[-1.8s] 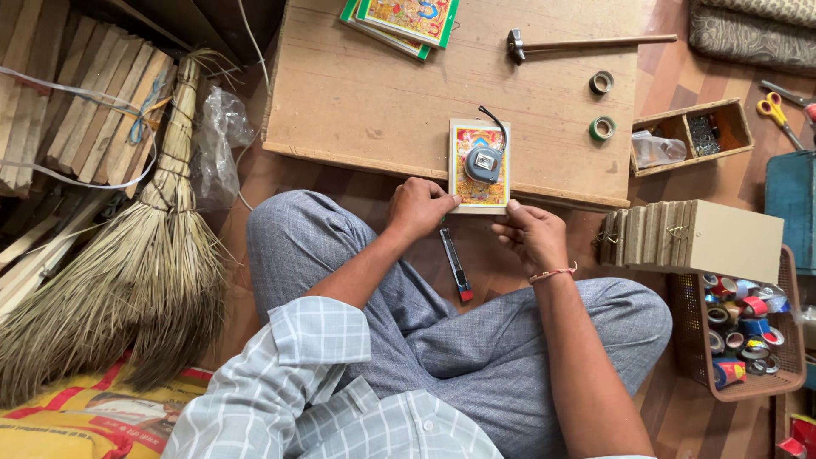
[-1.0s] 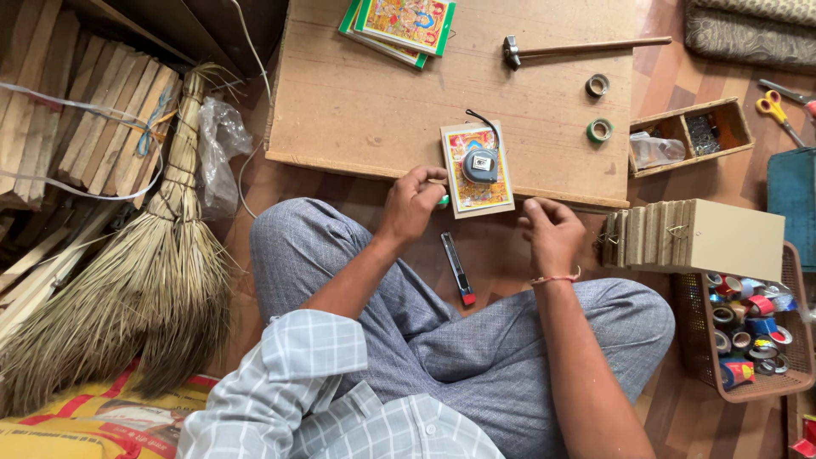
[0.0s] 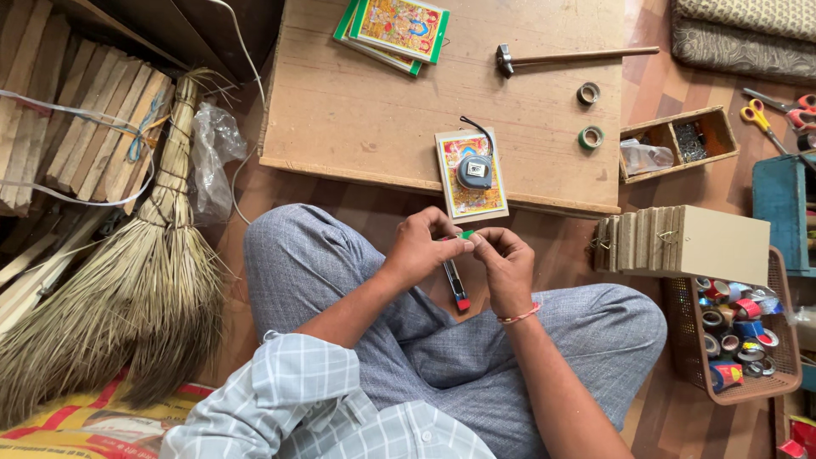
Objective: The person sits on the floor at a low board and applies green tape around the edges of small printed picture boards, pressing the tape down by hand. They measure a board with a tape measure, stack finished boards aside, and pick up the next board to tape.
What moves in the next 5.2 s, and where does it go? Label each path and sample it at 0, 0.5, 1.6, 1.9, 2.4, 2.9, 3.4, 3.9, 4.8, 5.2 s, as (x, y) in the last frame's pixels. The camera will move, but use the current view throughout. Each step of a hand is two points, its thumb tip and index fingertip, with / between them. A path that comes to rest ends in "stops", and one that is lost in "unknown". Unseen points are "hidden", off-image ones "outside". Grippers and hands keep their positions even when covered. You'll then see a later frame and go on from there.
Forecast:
left hand: (469, 243)/(452, 232) (453, 227)/(432, 234) (451, 223)/(444, 223) (451, 224)/(443, 223) (450, 223)/(444, 223) (448, 224)/(443, 224) (447, 223)/(442, 223) (451, 223)/(448, 227) (455, 213)/(454, 218) (458, 205)/(457, 207)
right hand: (475, 237)/(475, 236) (510, 215)/(513, 213) (505, 212)/(506, 215) (505, 211)/(507, 214) (505, 213)/(512, 209) (504, 213)/(510, 208) (504, 212)/(510, 207) (485, 215)/(506, 206) (514, 212)/(509, 211) (461, 252)/(466, 248)

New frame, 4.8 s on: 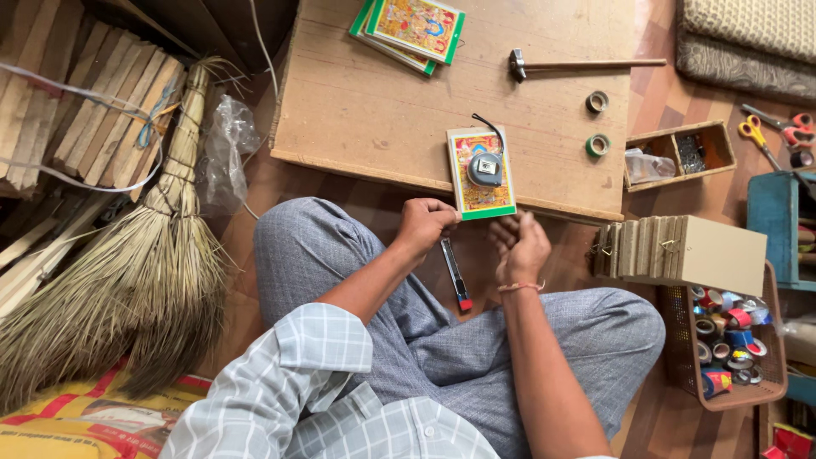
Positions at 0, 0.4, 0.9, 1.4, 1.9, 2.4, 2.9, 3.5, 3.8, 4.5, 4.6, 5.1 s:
colourful picture board with green tape edging: (482, 172) (485, 167) (485, 167) (485, 167) (485, 167) (485, 167) (484, 170) (484, 167) (482, 166) (484, 174) (487, 167) (463, 175)
black utility knife with red end: (455, 274) (455, 265) (504, 272) (487, 267) (468, 247) (458, 251) (455, 281) stops
left hand: (459, 213)/(458, 218) (463, 205)/(462, 208) (464, 206)/(461, 179) (455, 209)/(464, 182) (454, 208)/(464, 181) (455, 206)/(465, 180) (446, 207)/(463, 183) (446, 209)/(462, 183) (455, 188)/(455, 167) (462, 140)/(450, 134) (448, 146)/(436, 148) (443, 206)/(437, 223)
right hand: (516, 215)/(511, 214) (462, 253)/(467, 249) (513, 261)/(509, 253) (487, 270)/(490, 244) (472, 265)/(479, 232) (465, 273)/(465, 246) (485, 213)/(499, 197) (462, 209)/(496, 195) (470, 178)/(510, 160) (479, 214)/(480, 212) (489, 203)/(492, 195) (486, 146)/(482, 129)

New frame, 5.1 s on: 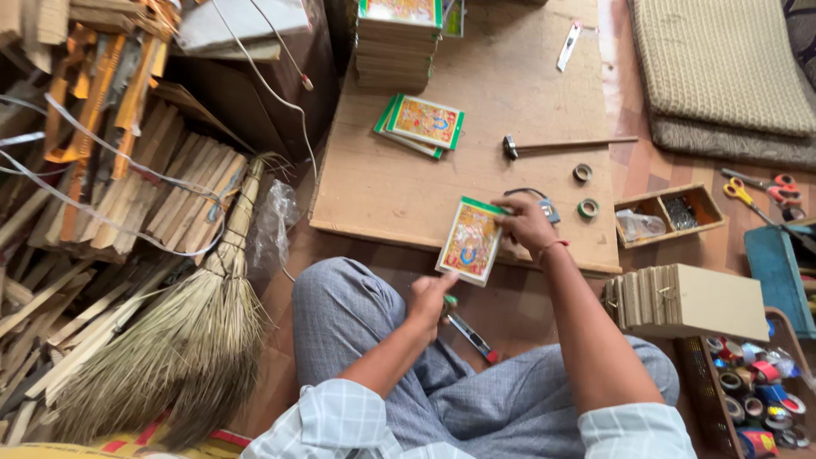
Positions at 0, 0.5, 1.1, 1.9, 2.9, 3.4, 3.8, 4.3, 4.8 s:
green tape roll: (449, 303) (458, 297) (456, 291) hidden (478, 282) hidden hidden hidden hidden
left hand: (457, 270)/(453, 286) (468, 267)/(464, 285) (462, 263)/(461, 280) (460, 264)/(461, 254) (483, 289)/(465, 293) (469, 275)/(450, 283) (469, 277)/(458, 276) stops
right hand: (492, 216)/(487, 202) (510, 268)/(505, 273) (514, 266)/(511, 268) (527, 266)/(532, 262) (497, 282)/(498, 280) (516, 268)/(516, 270) stops

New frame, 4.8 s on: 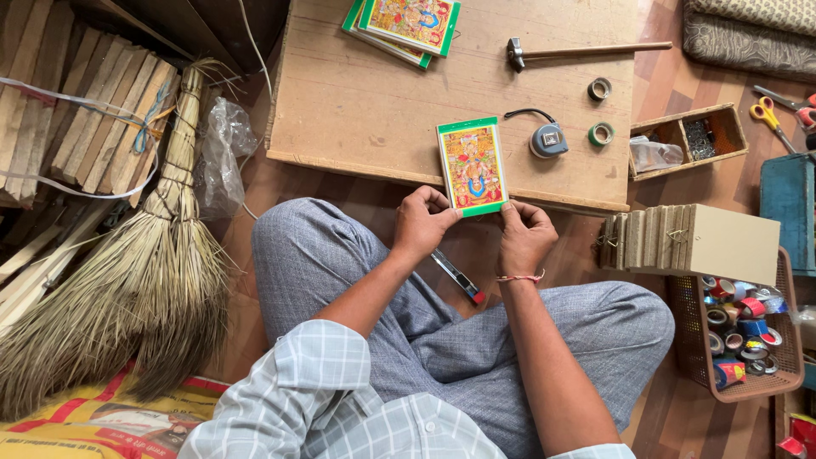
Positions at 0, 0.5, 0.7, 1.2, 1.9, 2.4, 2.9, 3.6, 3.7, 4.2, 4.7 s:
colourful picture board with green tape edging: (472, 167) (471, 167) (470, 167) (470, 168) (469, 170) (470, 169) (461, 148) stops
black utility knife with red end: (458, 277) (458, 277) (458, 277) (458, 277) (458, 277) (458, 277) (450, 253) (491, 224) (478, 226) (465, 226) (463, 220)
left hand: (459, 210)/(446, 209) (458, 212)/(446, 209) (456, 213)/(445, 209) (454, 213)/(444, 210) (455, 215)/(448, 212) (453, 212)/(451, 205) (452, 193)/(438, 175) (449, 192)/(454, 164) stops
right hand: (508, 202)/(511, 204) (508, 203)/(519, 196) (508, 202)/(517, 196) (508, 203)/(517, 197) (484, 204)/(504, 196) (518, 198)/(506, 197) (452, 256)/(454, 249) (491, 243)/(496, 218) (483, 249)/(492, 216) (476, 255)/(475, 221) (471, 254)/(471, 219)

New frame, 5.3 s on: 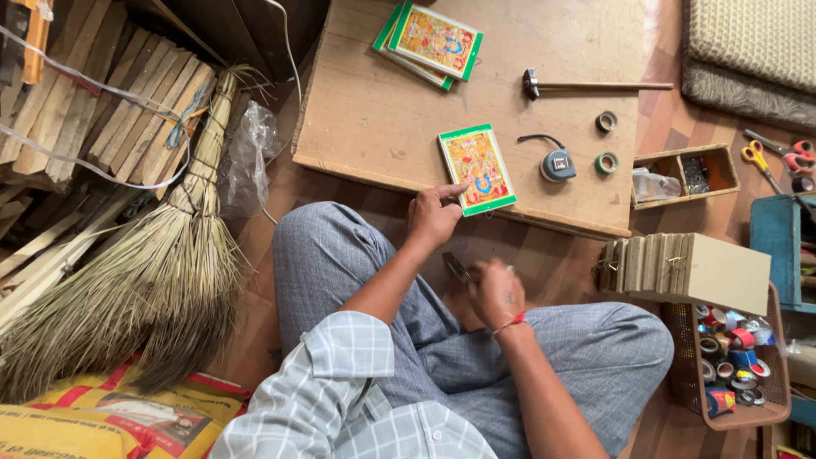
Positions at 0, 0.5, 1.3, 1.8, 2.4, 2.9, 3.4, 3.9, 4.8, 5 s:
colourful picture board with green tape edging: (477, 170) (477, 169) (436, 35) stops
green tape roll: hidden hidden (443, 202) (442, 212) hidden hidden (438, 239) (425, 239) hidden hidden
plain beige backing board: (729, 274) (729, 274) (729, 274) (729, 274) (729, 274) (729, 274) (729, 274) (729, 274) (732, 249) (571, 177)
left hand: (455, 208)/(465, 183) (457, 204)/(462, 181) (438, 181)/(443, 185) (447, 190)/(449, 195) (479, 214)/(472, 210) (475, 217)/(465, 216) (458, 224)/(451, 220) (443, 225)/(432, 224) (474, 214)/(470, 212) (450, 165)/(449, 167)
right hand: (467, 279)/(469, 268) (462, 211)/(489, 192) (458, 163)/(478, 136) (665, 274)/(705, 268) (565, 259)/(579, 236) (576, 257)/(595, 242) (558, 273)/(578, 257) (606, 264)/(649, 258) (664, 247)/(747, 239) (528, 199)/(591, 167)

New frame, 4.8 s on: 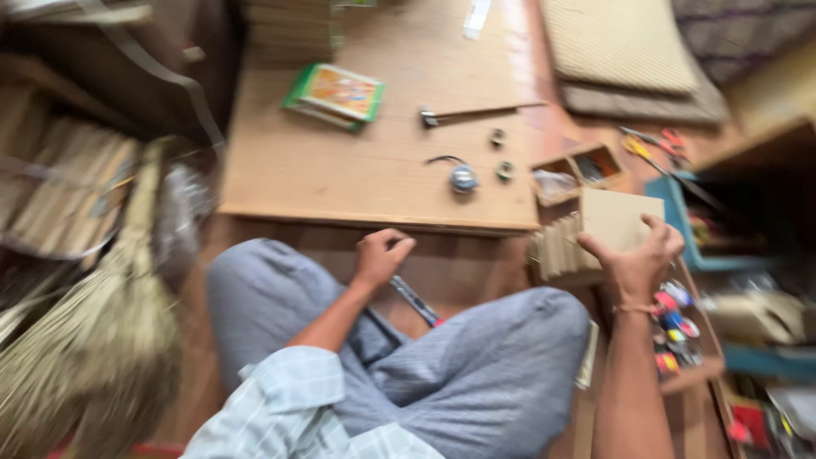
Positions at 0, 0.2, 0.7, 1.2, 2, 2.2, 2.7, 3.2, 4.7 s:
green tape roll: hidden hidden hidden (352, 225) (383, 266) (382, 258) (368, 266) (344, 243) (311, 196)
plain beige backing board: (622, 226) (472, 188) (388, 192) (367, 189) stops
plain beige backing board: hidden (613, 243) (613, 243) (614, 244) (394, 204) stops
colourful printed picture sheet: (588, 354) (588, 354) (588, 354) (588, 354) (588, 354) (588, 354) (588, 354) (589, 349) (397, 203)
left hand: (410, 240)/(406, 239) (374, 198)/(376, 201) (371, 210)/(365, 204) (352, 203)/(354, 203) (381, 245)/(384, 248) (378, 231)/(382, 240) (372, 242)/(374, 247) (344, 228)/(342, 224) (390, 212)/(386, 209)
right hand: (576, 238)/(638, 217) (449, 216)/(495, 180) (405, 224)/(435, 196) (579, 253)/(636, 237) (406, 253)/(393, 192) (419, 260)/(419, 220) (608, 331)/(618, 331) (575, 353)/(598, 353) (428, 212)/(427, 209)

